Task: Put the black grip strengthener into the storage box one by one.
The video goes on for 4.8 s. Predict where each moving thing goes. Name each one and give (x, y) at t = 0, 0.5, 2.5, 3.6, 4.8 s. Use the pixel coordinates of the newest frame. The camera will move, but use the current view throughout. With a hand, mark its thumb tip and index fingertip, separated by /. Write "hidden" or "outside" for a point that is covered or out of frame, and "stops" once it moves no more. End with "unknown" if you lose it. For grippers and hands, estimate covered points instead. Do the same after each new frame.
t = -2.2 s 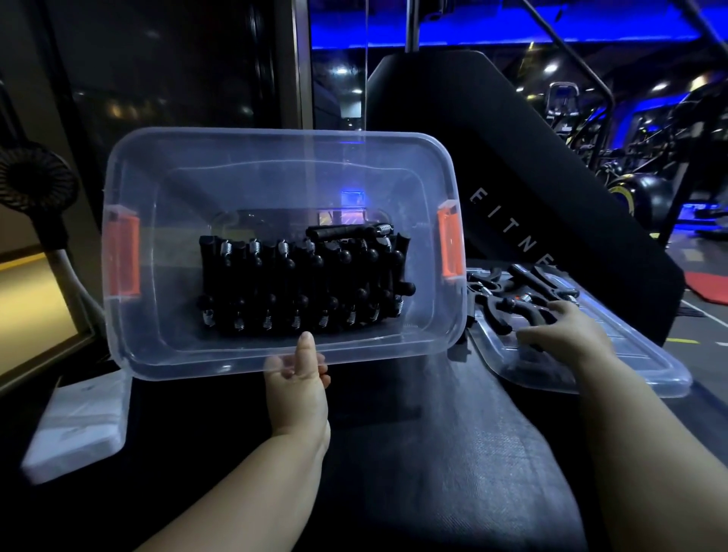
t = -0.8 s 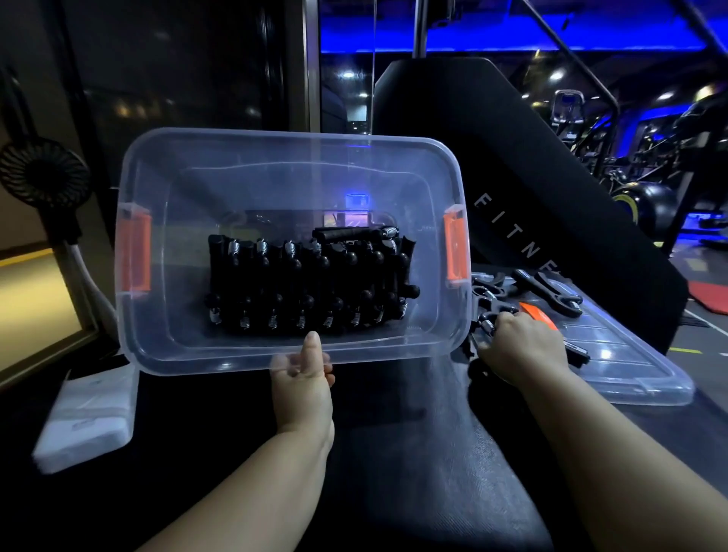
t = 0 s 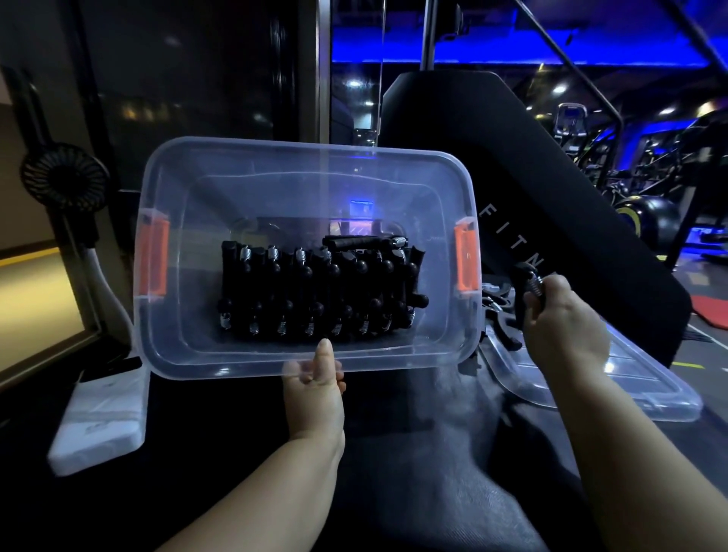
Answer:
clear storage box with orange latches: (309, 259) (306, 255) (290, 253) (304, 252) (312, 255)
black grip strengthener: (538, 291) (481, 203) (268, 242) (276, 241) (276, 241)
left hand: (320, 339)/(324, 357) (318, 338)/(322, 358) (236, 354)/(287, 364) (266, 345)/(286, 358) (290, 337)/(293, 354)
right hand: (535, 291)/(547, 297) (480, 212)/(492, 191) (257, 242)/(285, 238) (394, 246)/(399, 250) (469, 334)/(483, 315)

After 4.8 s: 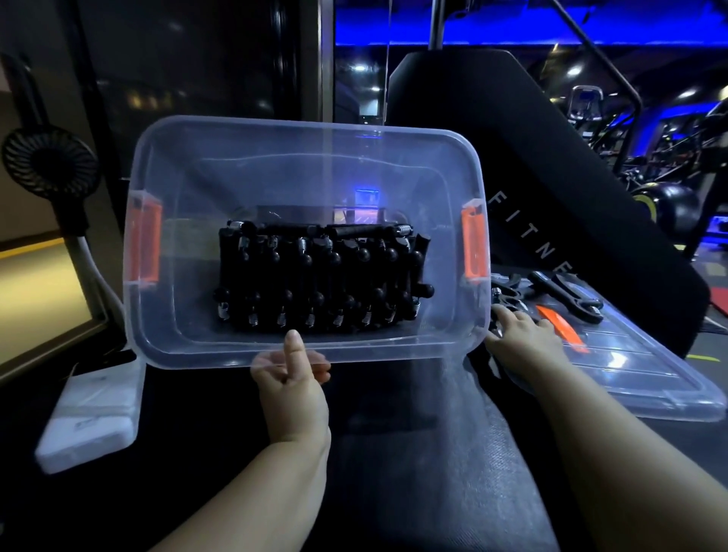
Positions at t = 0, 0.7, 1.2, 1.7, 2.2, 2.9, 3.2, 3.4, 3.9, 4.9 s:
black grip strengthener: (503, 324) (514, 328) (514, 335) (513, 335) (510, 335) (515, 323) (538, 290) (555, 250) (393, 214) (356, 217)
right hand: (477, 327)/(491, 307) (488, 335)/(517, 321) (490, 369)/(519, 336) (490, 365)/(519, 331) (492, 368)/(511, 334) (513, 332)/(523, 335) (537, 303)/(541, 283) (552, 267)/(566, 240) (395, 238)/(404, 206) (363, 211)/(366, 211)

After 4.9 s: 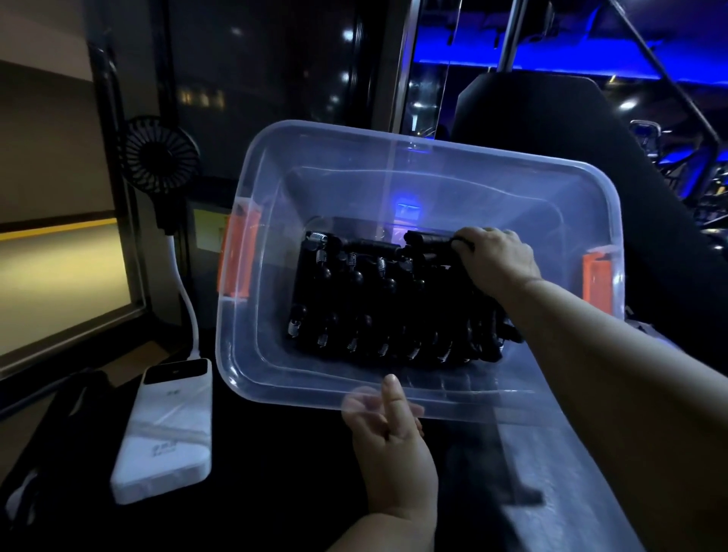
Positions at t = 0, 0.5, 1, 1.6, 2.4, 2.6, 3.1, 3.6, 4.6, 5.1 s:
clear lid with orange handle: outside outside outside outside (696, 427) (697, 438) (708, 479) (692, 488) (650, 478) (650, 478)
black grip strengthener: (446, 244) (446, 244) (460, 248) stops
black grip strengthener: (674, 359) (674, 359) (674, 359) (674, 359) (674, 359) (674, 359) (674, 359) (674, 359) (691, 427) (684, 457)
left hand: (383, 377)/(386, 391) (382, 374)/(385, 390) (383, 373)/(385, 394) (449, 374)/(469, 403) stops
right hand: (456, 238)/(455, 238) (454, 246)/(478, 226) (591, 289)/(619, 254) (613, 291)/(596, 285) (611, 431)/(648, 458) (614, 446)/(654, 481) (619, 508)/outside (636, 527)/outside (656, 455)/(702, 446) (668, 486)/(695, 464)

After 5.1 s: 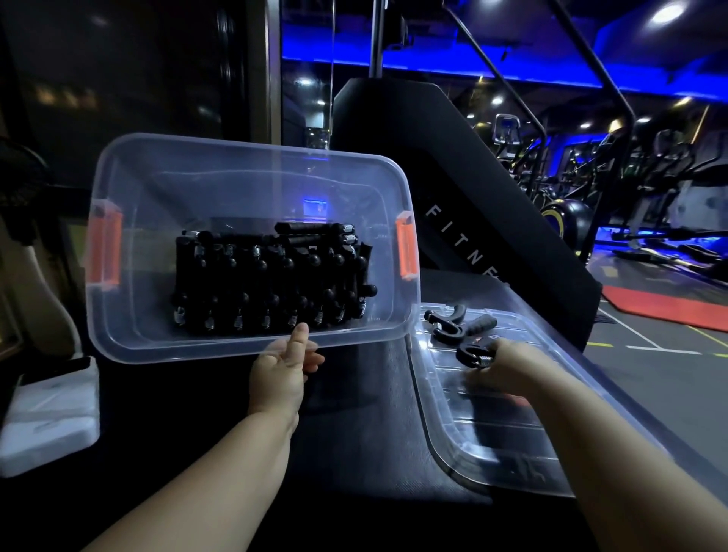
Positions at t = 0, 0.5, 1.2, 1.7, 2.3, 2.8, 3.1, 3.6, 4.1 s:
black grip strengthener: (483, 355) (453, 299) (296, 232) (229, 210) (218, 225) (219, 228) stops
left hand: (301, 323)/(316, 344) (299, 324)/(313, 345) (268, 328)/(262, 345) (263, 333)/(262, 349) (253, 335)/(268, 348) (257, 335)/(267, 347) (253, 332)/(262, 346) stops
right hand: (462, 372)/(483, 356) (447, 304)/(470, 299) (304, 245)/(309, 232) (233, 210)/(226, 197) (224, 227)/(212, 217) (224, 237)/(210, 212) (226, 238)/(234, 212) (374, 260)/(373, 262) (425, 330)/(443, 321)

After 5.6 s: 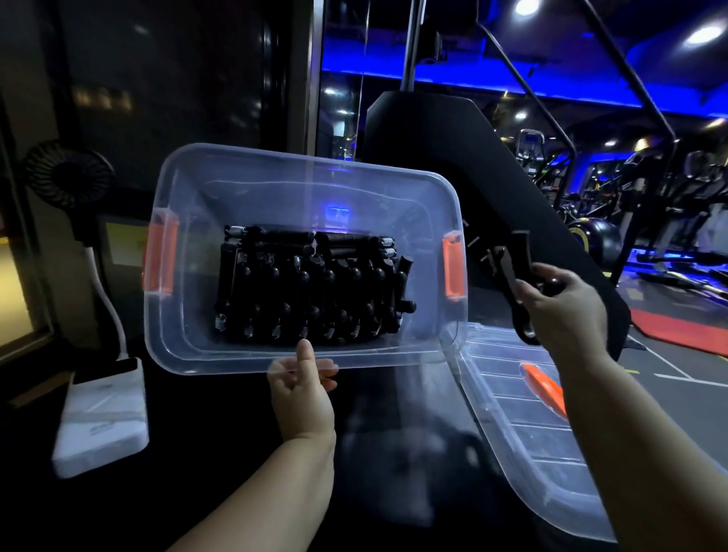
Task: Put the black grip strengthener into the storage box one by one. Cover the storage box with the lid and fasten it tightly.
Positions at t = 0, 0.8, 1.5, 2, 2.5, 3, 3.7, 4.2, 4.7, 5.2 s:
clear storage box with orange latches: (307, 259) (306, 259) (311, 262) (310, 260) (304, 259) (311, 259) (331, 264) (350, 264) (353, 260) (357, 255)
black grip strengthener: (271, 247) (271, 247) (271, 247) (271, 247) (271, 247) (271, 247) (271, 247) (308, 253) stops
black grip strengthener: (354, 241) (354, 241) (354, 241) (354, 241) (354, 241) (354, 241) (354, 241) (389, 254) (387, 258) (383, 256)
black grip strengthener: (270, 236) (270, 236) (270, 236) (270, 236) (270, 236) (270, 236) (270, 236) (308, 243) stops
black grip strengthener: (523, 282) (357, 224) (344, 229) (343, 230) (358, 233) (358, 233) (358, 233) (389, 241) (387, 244) (383, 244)
left hand: (298, 340)/(304, 356) (298, 343)/(307, 355) (297, 347)/(311, 360) (298, 345)/(310, 359) (296, 341)/(306, 357) (299, 339)/(307, 354) (309, 329)/(317, 345) (283, 306)/(285, 340) (232, 255)/(200, 260) (216, 226)/(207, 244)
right hand: (515, 278)/(529, 267) (368, 231)/(360, 216) (350, 224)/(357, 228) (349, 222)/(376, 219) (425, 247)/(448, 222) (440, 301)/(458, 292) (462, 304)/(472, 298) (480, 300)/(490, 298) (470, 284)/(482, 286) (455, 237)/(489, 245)

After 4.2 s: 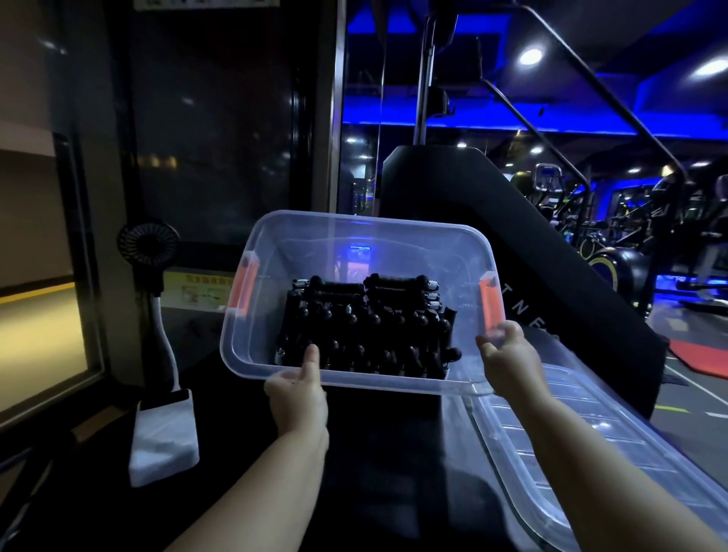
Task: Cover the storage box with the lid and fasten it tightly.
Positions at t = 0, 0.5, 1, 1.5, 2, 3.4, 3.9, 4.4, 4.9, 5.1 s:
clear storage box with orange latches: (364, 307) (366, 304) (371, 301) (373, 304) (370, 313) (369, 300) (367, 297) (350, 297) stops
clear lid with orange handle: (574, 438) (574, 438) (574, 438) (574, 438) (574, 438) (574, 438) (574, 438) (574, 438) (565, 441) (563, 452)
black grip strengthener: (330, 296) (330, 299) (330, 300) (331, 305) (328, 315) stops
black grip strengthener: (400, 296) (400, 300) (397, 302) (397, 309) (393, 318) stops
black grip strengthener: (330, 287) (330, 290) (330, 291) (331, 296) (328, 308) stops
black grip strengthener: (400, 283) (400, 286) (397, 286) (397, 292) (394, 300) (390, 309) stops
left hand: (309, 344)/(310, 373) (268, 302)/(243, 306) (255, 277)/(247, 292) (271, 243)/(254, 264) (277, 248)/(261, 269) (286, 249)/(276, 269) (292, 258)/(268, 258) (476, 243)/(461, 266) (510, 370)/(473, 373) (508, 385)/(465, 388)
right hand: (481, 336)/(490, 333) (473, 322)/(483, 323) (457, 279)/(490, 285) (453, 263)/(472, 279) (446, 263)/(463, 278) (442, 267)/(450, 273) (443, 273)/(460, 282) (487, 292)/(511, 297) (609, 384)/(638, 401) (634, 422)/(669, 439)

